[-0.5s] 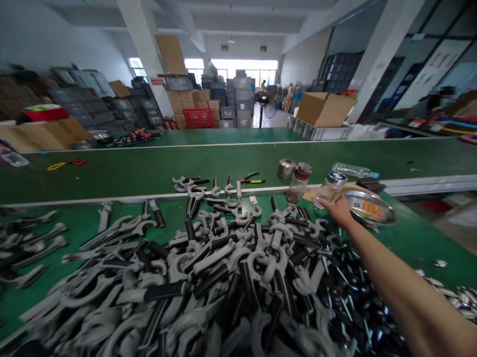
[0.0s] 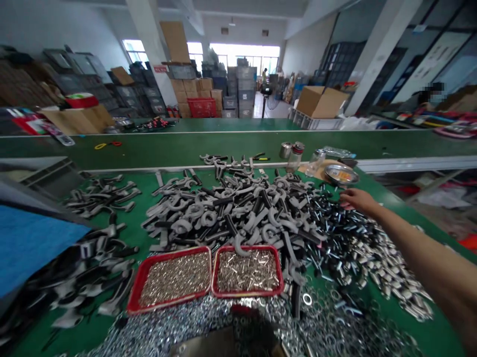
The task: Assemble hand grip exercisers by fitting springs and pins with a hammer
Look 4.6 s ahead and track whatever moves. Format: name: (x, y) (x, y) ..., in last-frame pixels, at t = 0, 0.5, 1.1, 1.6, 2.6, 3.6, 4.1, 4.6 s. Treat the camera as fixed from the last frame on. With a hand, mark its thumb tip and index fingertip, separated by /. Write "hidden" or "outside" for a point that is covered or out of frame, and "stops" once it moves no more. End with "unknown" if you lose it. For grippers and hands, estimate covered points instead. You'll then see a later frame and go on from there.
right hand: (337, 193)/(336, 196) outside outside/(277, 354) outside unknown

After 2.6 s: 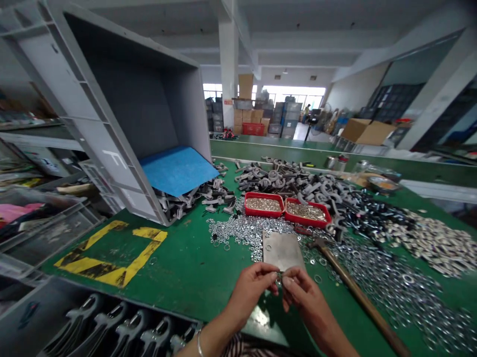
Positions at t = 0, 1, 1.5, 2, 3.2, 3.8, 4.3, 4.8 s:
metal coil spring: (279, 278) (274, 240) (282, 232) (296, 249) (301, 248) (283, 251) (255, 231) (280, 235)
gray and black grip handle: hidden hidden hidden (221, 197) (279, 254) (283, 273) (260, 239) (286, 250)
left hand: (278, 275)/(280, 274) (272, 238)/(272, 239) (272, 247)/(277, 244) (217, 206)/(221, 206) (282, 245)/(280, 244) (284, 259)/(285, 266) (264, 229)/(263, 238) (289, 237)/(285, 238)
right hand: (286, 278)/(285, 282) (277, 237)/(272, 237) unknown

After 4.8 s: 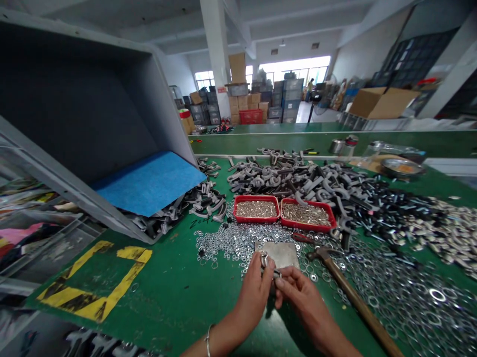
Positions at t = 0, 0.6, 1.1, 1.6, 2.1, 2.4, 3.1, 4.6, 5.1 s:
metal coil spring: (264, 260) (266, 279) (260, 262) (267, 249) (267, 251) (264, 258) (267, 270) (271, 272) (288, 263)
gray and black grip handle: (271, 282) (276, 293) (270, 279) (278, 269) (281, 272) (274, 280) (269, 285) (276, 288) (273, 266)
adjustment screw with black knob: hidden hidden hidden (372, 223) (305, 262) (288, 280) (281, 289) (285, 290) (279, 280)
left hand: (274, 264)/(272, 262) (281, 276)/(281, 282) (273, 264)/(273, 261) (281, 249)/(280, 259) (278, 249)/(282, 257) (274, 260)/(277, 270) (276, 277)/(275, 282) (276, 274)/(280, 279) (297, 245)/(295, 240)
right hand: (278, 279)/(275, 280) (279, 300)/(286, 297) (278, 292)/(268, 275) (365, 228)/(367, 229) (318, 261)/(314, 254) (296, 291)/(290, 282) (286, 279)/(282, 324) (281, 300)/(284, 310) (328, 302)/(317, 299)

